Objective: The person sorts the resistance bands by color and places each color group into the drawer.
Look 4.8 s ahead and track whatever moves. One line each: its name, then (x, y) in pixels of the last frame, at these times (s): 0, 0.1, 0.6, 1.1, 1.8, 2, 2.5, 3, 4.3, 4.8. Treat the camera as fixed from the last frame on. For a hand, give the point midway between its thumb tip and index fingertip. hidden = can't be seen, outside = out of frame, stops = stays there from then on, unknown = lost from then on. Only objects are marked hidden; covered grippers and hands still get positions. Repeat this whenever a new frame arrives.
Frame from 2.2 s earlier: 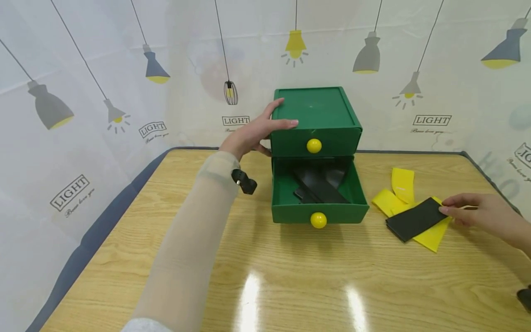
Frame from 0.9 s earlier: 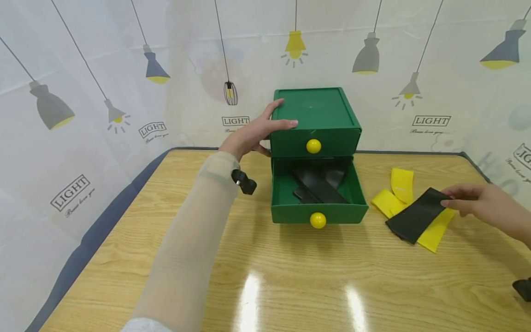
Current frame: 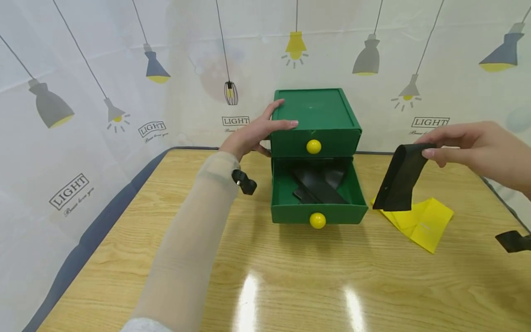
black resistance band: (401, 176) (396, 173) (382, 175) (367, 175) (341, 183) (335, 184) (317, 188) (305, 187) (305, 187) hidden
green middle drawer with yellow knob: (319, 208) (319, 208) (319, 208) (319, 208) (319, 208) (319, 208) (319, 208) (319, 208) (314, 206) (309, 186)
right hand: (413, 150) (408, 148) (387, 147) (376, 145) (329, 156) (321, 160) (306, 171) (310, 176) (314, 216) (310, 195)

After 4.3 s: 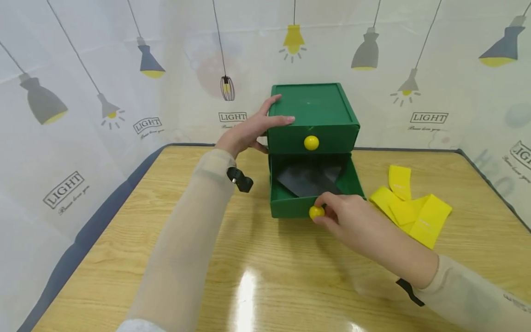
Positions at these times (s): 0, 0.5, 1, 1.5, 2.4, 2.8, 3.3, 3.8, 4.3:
green middle drawer with yellow knob: (312, 203) (307, 183) (302, 163) (308, 164) stops
green bottom drawer with yellow knob: hidden hidden (301, 184) (302, 184) (301, 188) (304, 198) (307, 210) (307, 224) (307, 222)
right hand: (313, 214) (308, 192) (306, 171) (308, 188) (300, 194) (301, 207) (302, 222) (301, 238) (310, 233)

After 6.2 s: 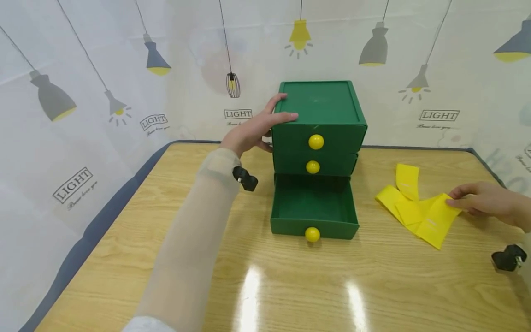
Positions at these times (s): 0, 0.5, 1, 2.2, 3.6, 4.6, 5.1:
yellow resistance band: (438, 220) (438, 215) (439, 216) hidden (371, 205) (330, 211) (318, 208)

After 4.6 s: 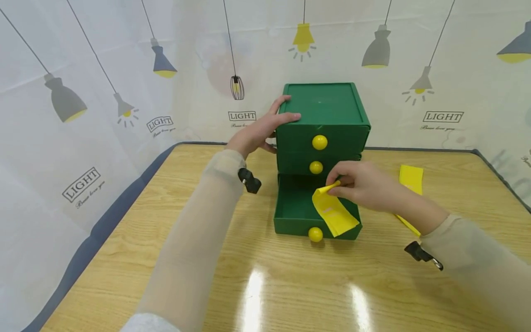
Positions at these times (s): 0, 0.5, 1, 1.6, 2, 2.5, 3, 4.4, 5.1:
yellow resistance band: (334, 211) (322, 207) (308, 198) stops
yellow resistance band: (408, 224) (408, 224) (408, 224) (408, 224) (408, 224) (408, 224) (407, 205) (392, 191) (385, 189)
right hand: (327, 191) (315, 196) (314, 195) (350, 173) (372, 167) (378, 193) (380, 193) (382, 178) (390, 181)

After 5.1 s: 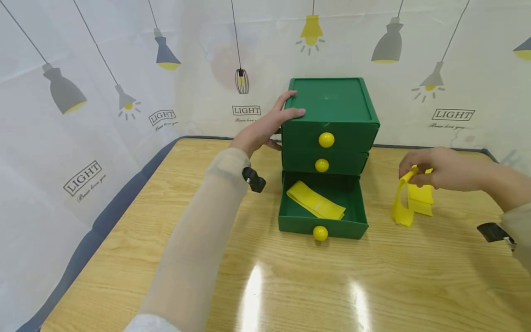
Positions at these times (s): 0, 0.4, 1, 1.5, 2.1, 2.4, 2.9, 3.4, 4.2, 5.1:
yellow resistance band: (402, 196) (402, 187) (394, 191) (369, 190) (355, 196) (351, 198) (335, 206) (329, 209) (317, 210) (317, 210)
right hand: (398, 181) (407, 175) (401, 178) (371, 178) (348, 183) (340, 186) (328, 192) (322, 198) (322, 197) (387, 144)

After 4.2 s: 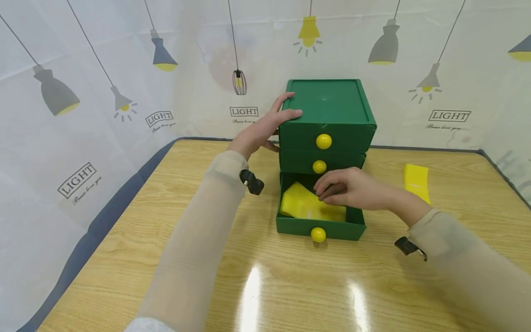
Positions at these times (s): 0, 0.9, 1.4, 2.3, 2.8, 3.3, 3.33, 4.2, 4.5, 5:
yellow resistance band: (417, 184) (417, 184) (417, 184) (417, 184) (420, 191) (420, 192) (420, 192) (425, 185) (444, 156) (469, 124)
right hand: (320, 198) (384, 145) (399, 145) (412, 163) (413, 172) (413, 173) (413, 173) (418, 162) (430, 136) (455, 94)

